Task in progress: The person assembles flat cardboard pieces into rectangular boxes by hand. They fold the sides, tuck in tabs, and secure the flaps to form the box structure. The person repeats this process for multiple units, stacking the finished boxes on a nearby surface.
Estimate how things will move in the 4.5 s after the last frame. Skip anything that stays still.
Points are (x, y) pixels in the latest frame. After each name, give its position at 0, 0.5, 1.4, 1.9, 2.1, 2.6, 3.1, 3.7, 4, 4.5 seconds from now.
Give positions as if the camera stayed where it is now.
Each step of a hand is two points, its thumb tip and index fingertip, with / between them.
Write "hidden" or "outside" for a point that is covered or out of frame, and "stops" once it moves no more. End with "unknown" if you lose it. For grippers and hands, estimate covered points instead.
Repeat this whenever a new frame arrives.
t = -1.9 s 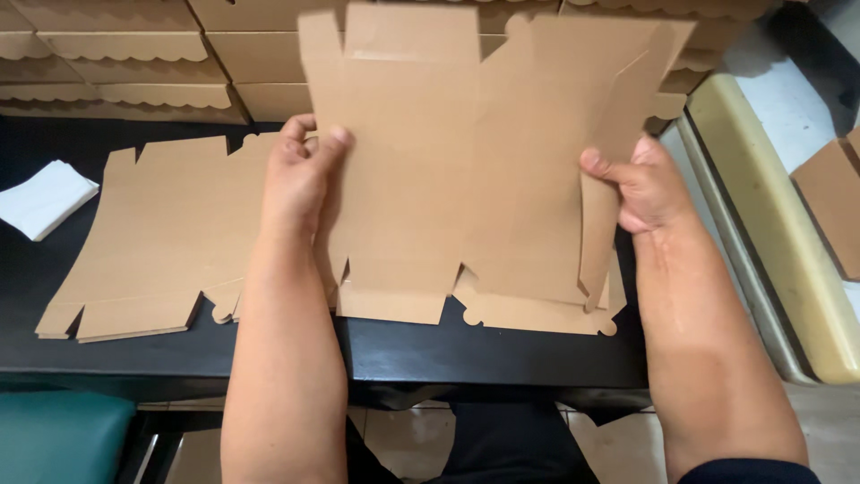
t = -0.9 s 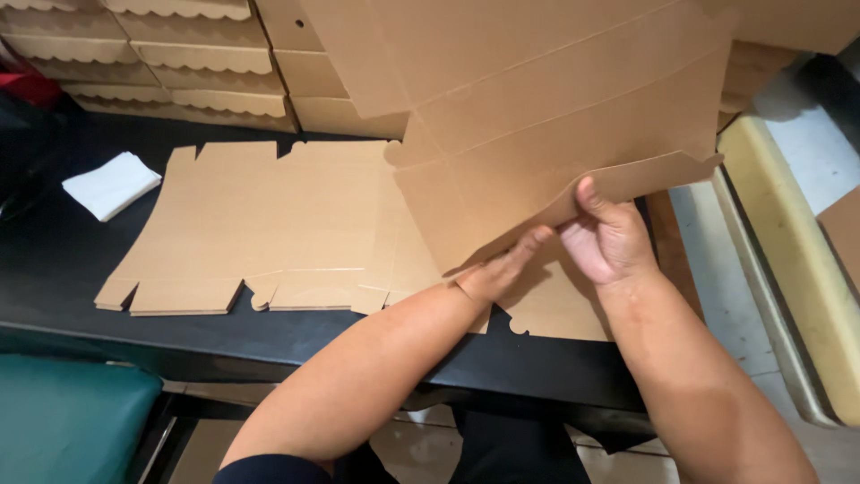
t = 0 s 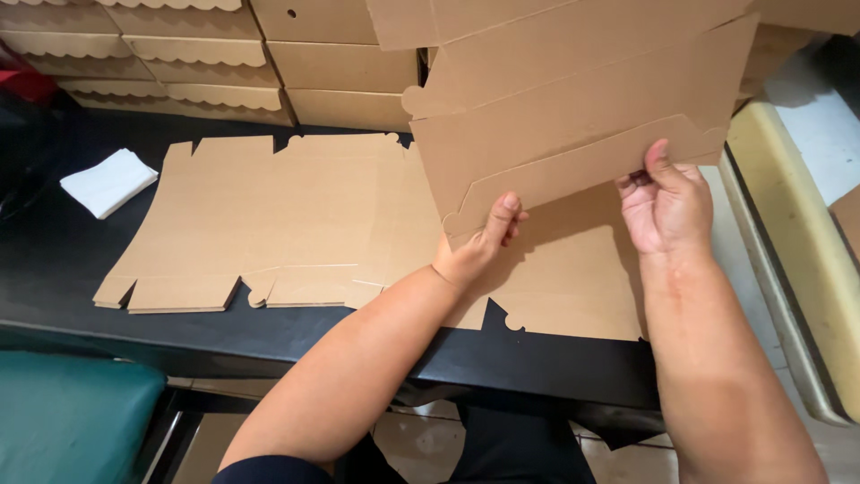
brown die-cut cardboard box blank: (564, 74) (512, 162) (498, 246) (488, 264) (534, 254) (583, 269) (619, 237) (603, 247) (642, 241) (593, 219)
left hand: (510, 197)/(518, 208) (472, 186)/(503, 186) (406, 165)/(497, 168) (458, 173)/(515, 187) (500, 184)/(522, 200) (493, 176)/(488, 194) (514, 191)/(517, 208) (496, 180)/(513, 186) (501, 171)/(502, 174) (487, 165)/(547, 193)
right hand: (665, 143)/(654, 130) (677, 149)/(652, 125) (596, 196)/(594, 154) (551, 205)/(547, 161) (545, 198)/(540, 167) (571, 196)/(561, 172) (593, 189)/(578, 168) (621, 168)/(602, 152) (626, 162)/(604, 149) (677, 157)/(620, 134)

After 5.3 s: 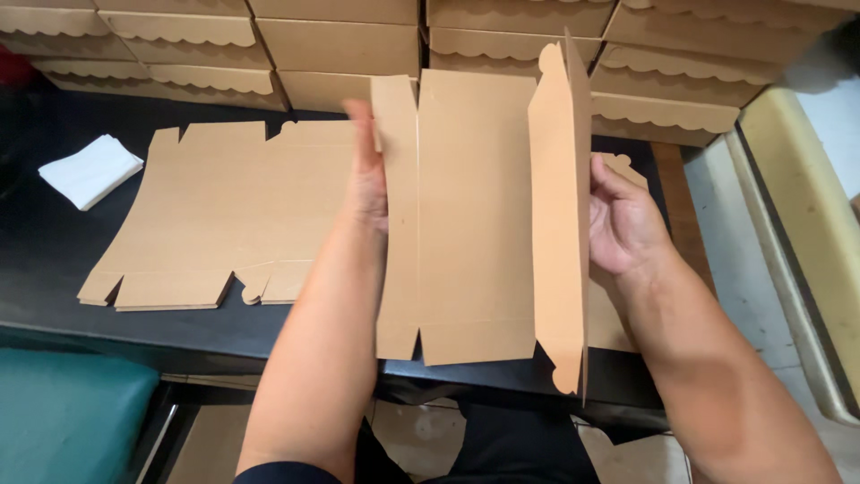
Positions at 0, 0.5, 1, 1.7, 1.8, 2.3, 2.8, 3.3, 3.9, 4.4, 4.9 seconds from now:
brown die-cut cardboard box blank: (517, 215) (523, 221) (532, 229) (516, 207) (516, 207) (516, 208) (509, 189) (500, 174) (480, 152) (472, 145) (484, 144)
left hand: (416, 134)/(454, 134) (438, 159)/(444, 156) (453, 167)/(461, 170) (490, 200)/(493, 158) (490, 203)/(497, 158) (487, 200)/(493, 155) (476, 180)/(478, 141) (459, 157)/(450, 132) (429, 133)/(417, 117) (415, 128)/(401, 112) (443, 141)/(426, 119)
right hand: (603, 161)/(572, 158) (624, 156)/(569, 144) (606, 161)/(550, 166) (596, 155)/(571, 152) (606, 151)/(600, 157) (614, 150)/(617, 157) (575, 162)/(565, 167) (557, 175)/(545, 176) (537, 191)/(533, 197) (533, 200)/(545, 210) (526, 212)/(550, 150)

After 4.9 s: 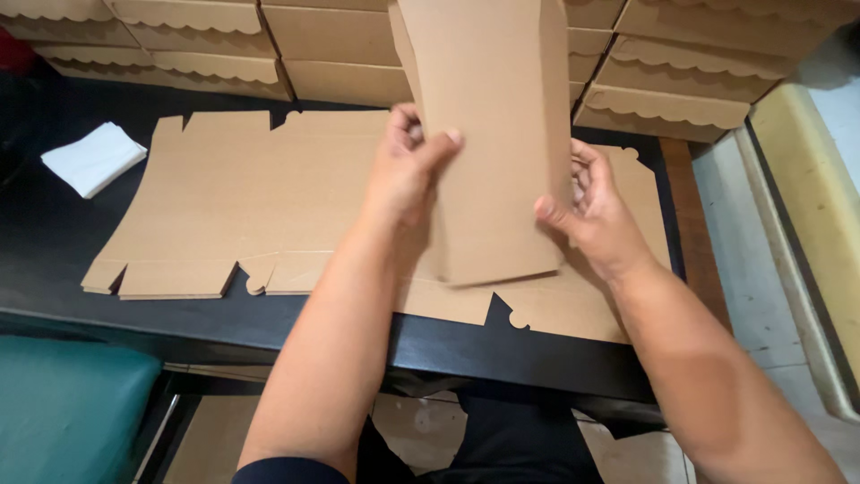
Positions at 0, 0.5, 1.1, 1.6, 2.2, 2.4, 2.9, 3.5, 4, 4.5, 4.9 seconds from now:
brown die-cut cardboard box blank: (494, 134) (516, 162) (541, 164) (530, 146) (523, 138) (534, 131) (535, 134) (525, 136) (530, 135) (500, 137) (534, 211)
left hand: (454, 131)/(436, 109) (474, 139)/(507, 111) (477, 152)/(514, 135) (502, 165)/(441, 101) (496, 163)/(421, 134) (483, 157)/(449, 126) (442, 139)/(469, 140) (383, 117)/(413, 113) (478, 180)/(488, 189) (415, 135)/(427, 136) (424, 173)/(420, 136)
right hand: (537, 204)/(562, 142) (535, 239)/(546, 145) (627, 199)/(573, 131) (687, 190)/(703, 160) (497, 240)/(502, 191) (499, 237)/(485, 205) (504, 235)/(482, 208) (496, 249)/(472, 228) (496, 244)/(494, 211) (525, 214)/(518, 184) (635, 152)/(651, 118)

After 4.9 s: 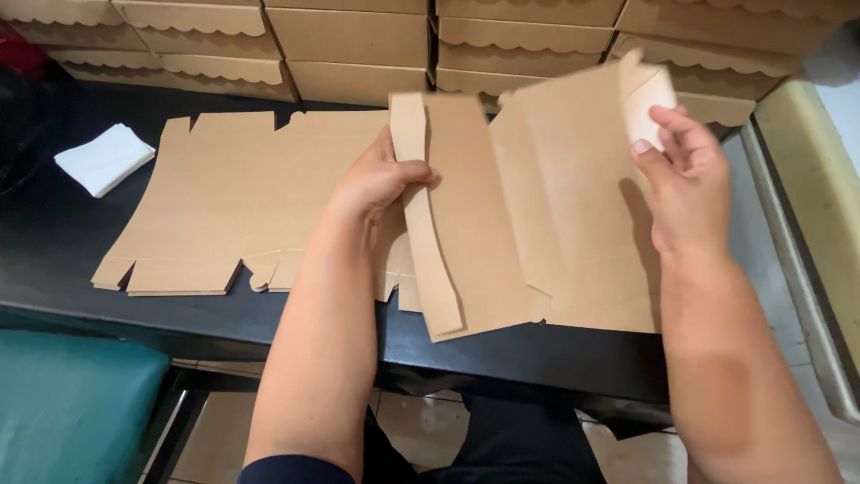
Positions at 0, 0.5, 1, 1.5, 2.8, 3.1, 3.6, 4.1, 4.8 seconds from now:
brown die-cut cardboard box blank: (537, 208) (572, 223) (561, 235) (559, 241) (556, 250) (563, 276) (561, 268) (553, 260) (554, 267)
left hand: (428, 171)/(423, 134) (440, 139)/(440, 105) (431, 143)/(435, 121) (437, 135)/(440, 136) (463, 154)/(468, 147) (474, 162)/(476, 152) (469, 158)/(471, 150) (459, 158)/(459, 151) (454, 167)/(433, 143)
right hand: (639, 148)/(655, 114) (542, 196)/(550, 154) (535, 203)/(534, 170) (529, 205)/(524, 179) (487, 200)/(469, 176) (489, 169)/(494, 160) (526, 182)/(538, 163) (563, 196)/(557, 144) (553, 213)/(540, 190)

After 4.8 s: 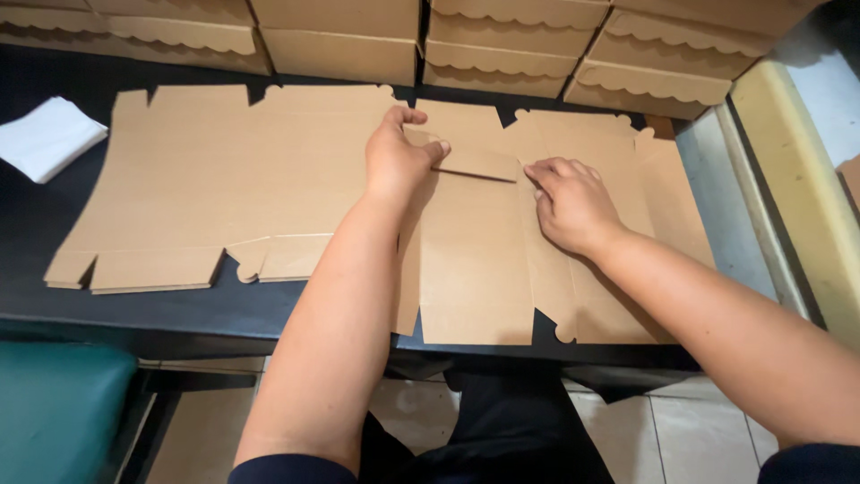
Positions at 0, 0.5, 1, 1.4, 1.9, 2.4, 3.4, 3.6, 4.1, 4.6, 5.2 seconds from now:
brown die-cut cardboard box blank: (544, 249) (543, 242) (544, 238) (536, 234) (535, 240) (489, 236) stops
left hand: (444, 147)/(422, 122) (433, 141)/(422, 124) (420, 139)/(421, 119) (404, 138)/(415, 116) (414, 140)/(417, 119) (589, 261)/(573, 194) (586, 259)/(563, 192) (586, 260)/(563, 192) (582, 257)/(560, 190) (569, 241)/(536, 192) (567, 243)/(530, 193)
right hand: (543, 195)/(529, 172) (581, 173)/(555, 135) (592, 193)/(572, 129) (579, 189)/(580, 122) (597, 185)/(602, 129) (559, 152)/(562, 122) (614, 178)/(599, 144) (611, 184)/(599, 161) (594, 204)/(596, 177) (563, 188)/(561, 146) (554, 175)/(563, 137)

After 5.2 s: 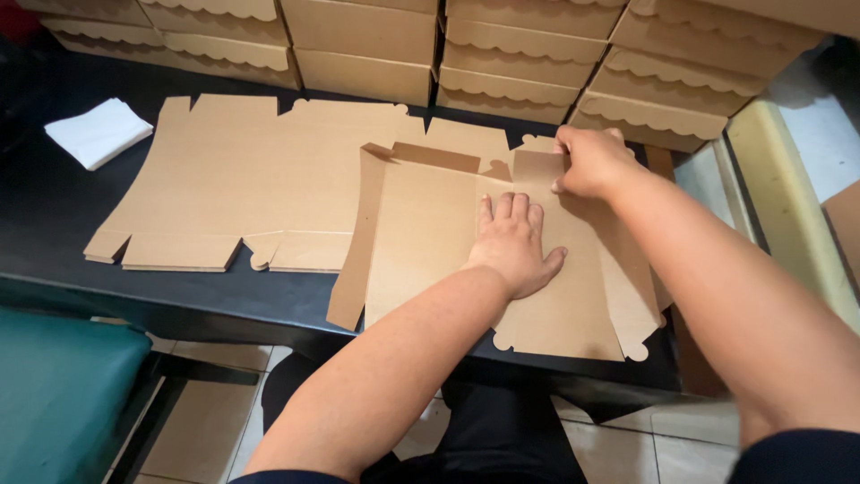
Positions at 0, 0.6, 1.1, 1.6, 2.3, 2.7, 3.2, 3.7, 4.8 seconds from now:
left hand: (564, 253)/(531, 206) (543, 232)/(529, 184) (553, 238)/(534, 187) (555, 241)/(532, 187) (586, 335)/(600, 272) (582, 334)/(599, 276) (583, 337)/(610, 301) (549, 291)/(559, 275) (517, 354)/(525, 316)
right hand: (556, 192)/(565, 157) (572, 224)/(551, 201) (566, 231)/(551, 193) (630, 370)/(606, 289) (640, 349)/(621, 315) (631, 298)/(639, 303) (613, 303)/(625, 299) (607, 329)/(614, 314) (583, 366)/(568, 339)

